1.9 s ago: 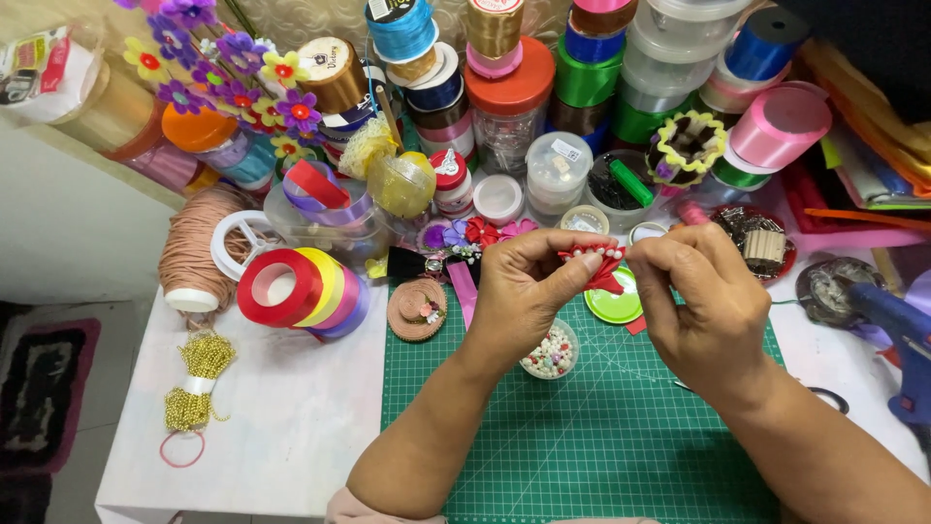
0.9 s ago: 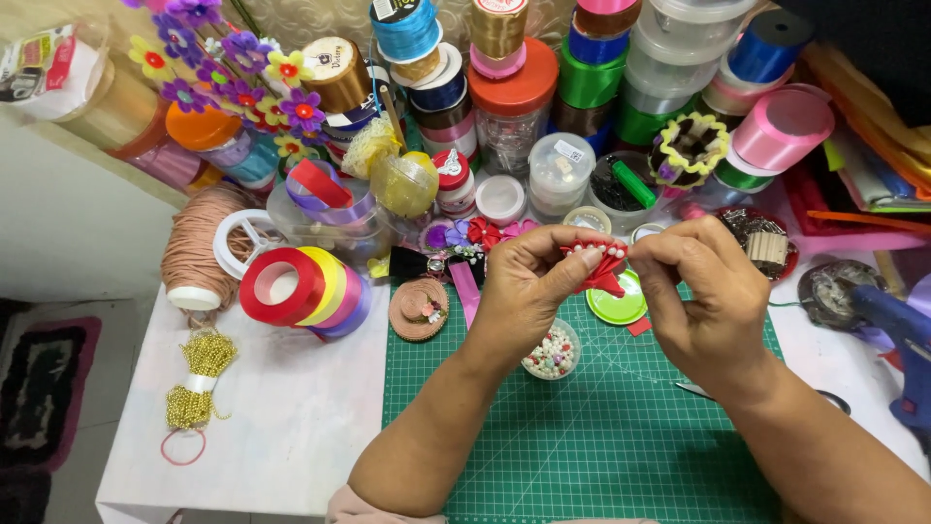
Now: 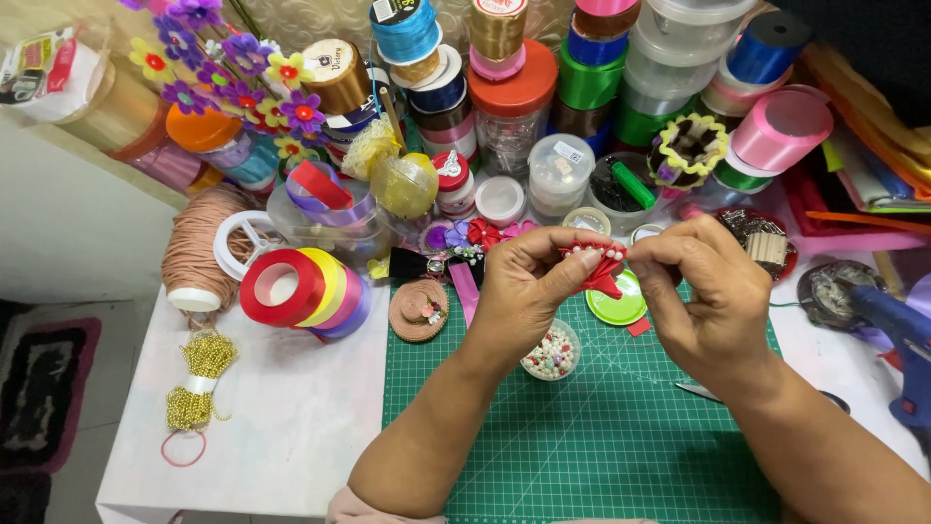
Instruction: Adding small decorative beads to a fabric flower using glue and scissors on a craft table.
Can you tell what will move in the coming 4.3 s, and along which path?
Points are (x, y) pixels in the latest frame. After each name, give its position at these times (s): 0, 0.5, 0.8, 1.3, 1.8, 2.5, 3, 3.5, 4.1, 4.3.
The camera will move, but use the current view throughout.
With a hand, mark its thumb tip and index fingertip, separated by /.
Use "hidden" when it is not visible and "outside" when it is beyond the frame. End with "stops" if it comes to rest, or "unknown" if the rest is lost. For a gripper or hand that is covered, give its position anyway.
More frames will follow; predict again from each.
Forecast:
left hand: (599, 255)/(613, 243) (596, 254)/(610, 240) (597, 255)/(610, 243) (598, 256)/(613, 246) (596, 253)/(610, 243) (599, 258)/(613, 246) (601, 256)/(612, 245) (604, 268)/(615, 256) (613, 282)/(615, 273) (609, 282)/(612, 274)
right hand: (634, 253)/(632, 258) (635, 254)/(630, 253) (634, 255)/(630, 250) (630, 255)/(627, 256) (632, 257)/(628, 252) (627, 256)/(627, 258) (634, 266)/(637, 257) (623, 265)/(621, 254) (666, 252)/(653, 257) (740, 255)/(737, 250)

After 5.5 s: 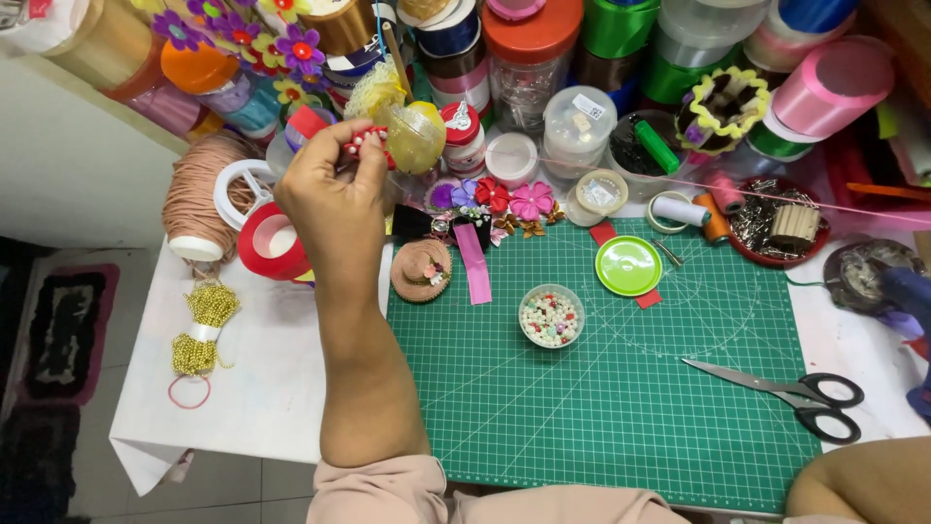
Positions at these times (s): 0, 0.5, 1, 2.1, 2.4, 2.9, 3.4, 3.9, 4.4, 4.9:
red ribbon flower with pearl beads: (367, 143) (354, 140) (559, 196) (608, 224) stops
sewing needle with thread: hidden hidden (702, 208) (630, 213) stops
left hand: (370, 138)/(372, 123) (353, 134)/(351, 118) (571, 195)/(569, 181) (613, 220)/(615, 203) (612, 220)/(616, 206) (616, 220)/(620, 212) (615, 222)/(620, 210) (614, 224)/(621, 209) stops

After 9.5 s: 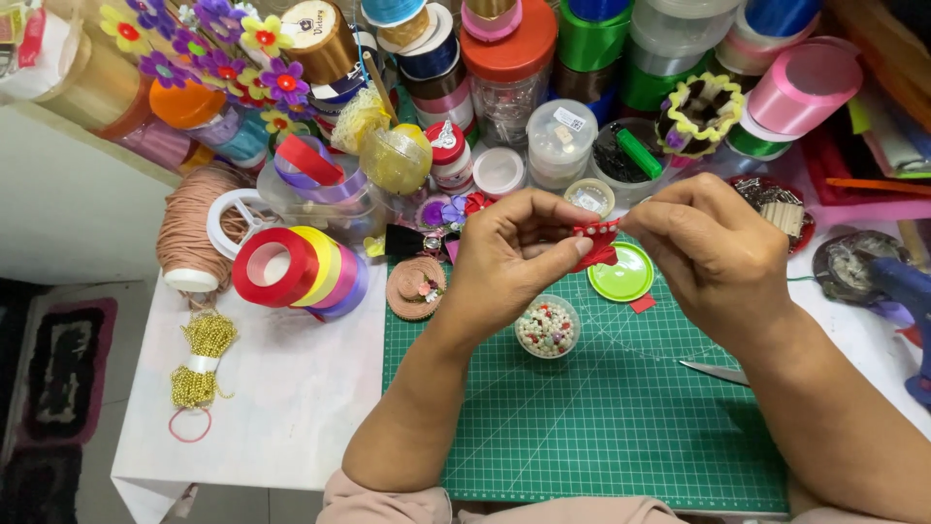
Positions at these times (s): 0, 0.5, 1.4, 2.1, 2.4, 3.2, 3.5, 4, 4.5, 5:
left hand: (590, 243)/(584, 215) (591, 242)/(598, 224) (589, 242)/(592, 219) (589, 241)/(594, 230) (586, 240)/(593, 229) (590, 244)/(602, 234) (585, 239)/(594, 228) (587, 238)/(596, 227) (585, 235)/(597, 221) (581, 235)/(587, 218)

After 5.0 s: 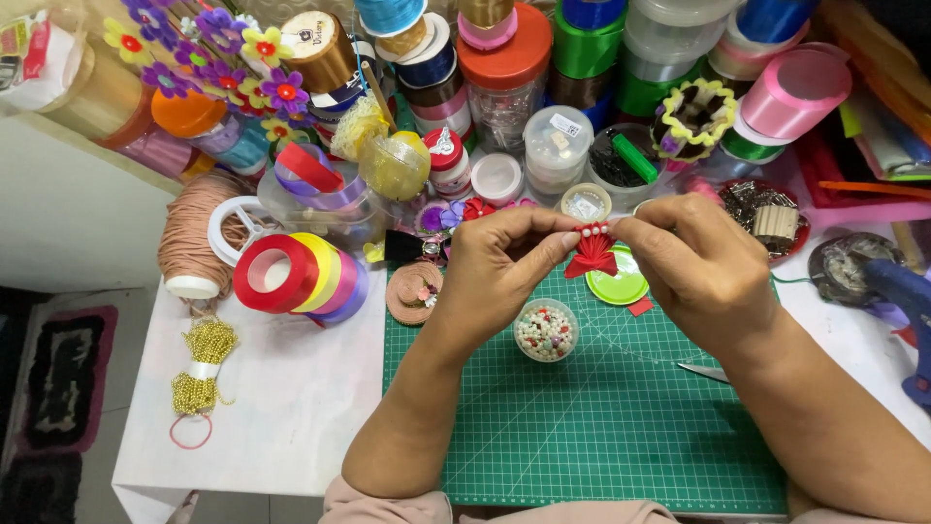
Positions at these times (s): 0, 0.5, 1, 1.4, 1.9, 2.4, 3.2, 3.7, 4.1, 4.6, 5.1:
red ribbon flower with pearl beads: (594, 250) (602, 257) (612, 274) (619, 287) (622, 294) (632, 289) (639, 291) (642, 288) (641, 288) (638, 270) (626, 255)
left hand: (576, 240)/(582, 224) (581, 249)/(583, 233) (583, 262)/(590, 249) (578, 269)/(588, 266) (586, 278)/(591, 272) (591, 277)/(596, 272) (591, 281)/(604, 281) (602, 289)/(611, 283) (601, 282)/(607, 272) (597, 269)/(605, 266) (600, 258)/(608, 249)
right hand: (640, 223)/(619, 223) (643, 241)/(632, 227) (651, 241)/(662, 231) (646, 254)/(666, 250) (638, 258)/(667, 256) (636, 255)/(670, 249) (640, 255)/(667, 250) (635, 251)/(660, 245) (626, 253)/(651, 246) (634, 239)/(648, 226) (621, 267)/(632, 219)

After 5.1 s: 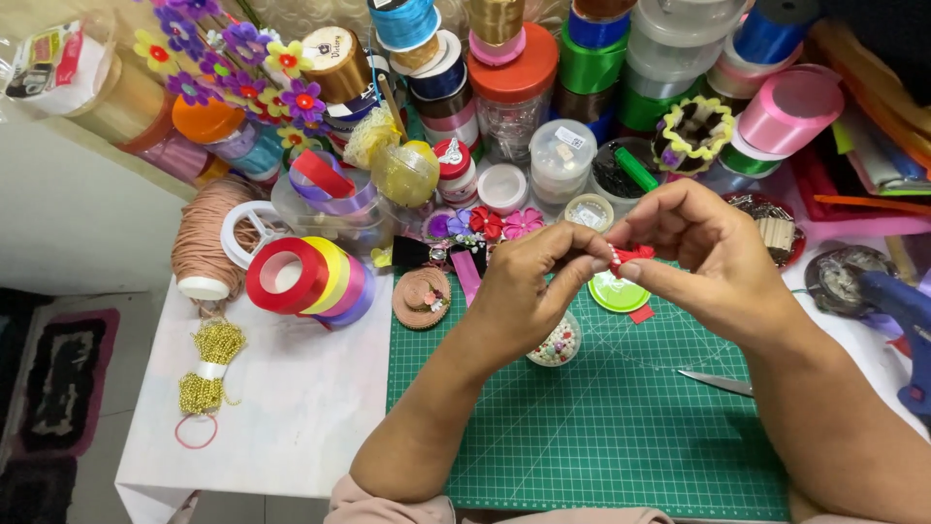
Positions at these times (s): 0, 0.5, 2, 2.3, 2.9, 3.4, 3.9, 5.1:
red ribbon flower with pearl beads: (627, 259) (613, 245) (454, 149) (419, 141) (404, 139) (582, 214) (644, 233) (579, 278)
left hand: (602, 261)/(610, 253) (600, 253)/(608, 244) (430, 166)/(435, 168) (394, 160)/(401, 160) (378, 156)/(386, 158) (555, 243)/(555, 237) (606, 260)/(604, 229) (598, 290)/(597, 261)
right hand: (623, 271)/(633, 225) (616, 258)/(623, 243) unknown

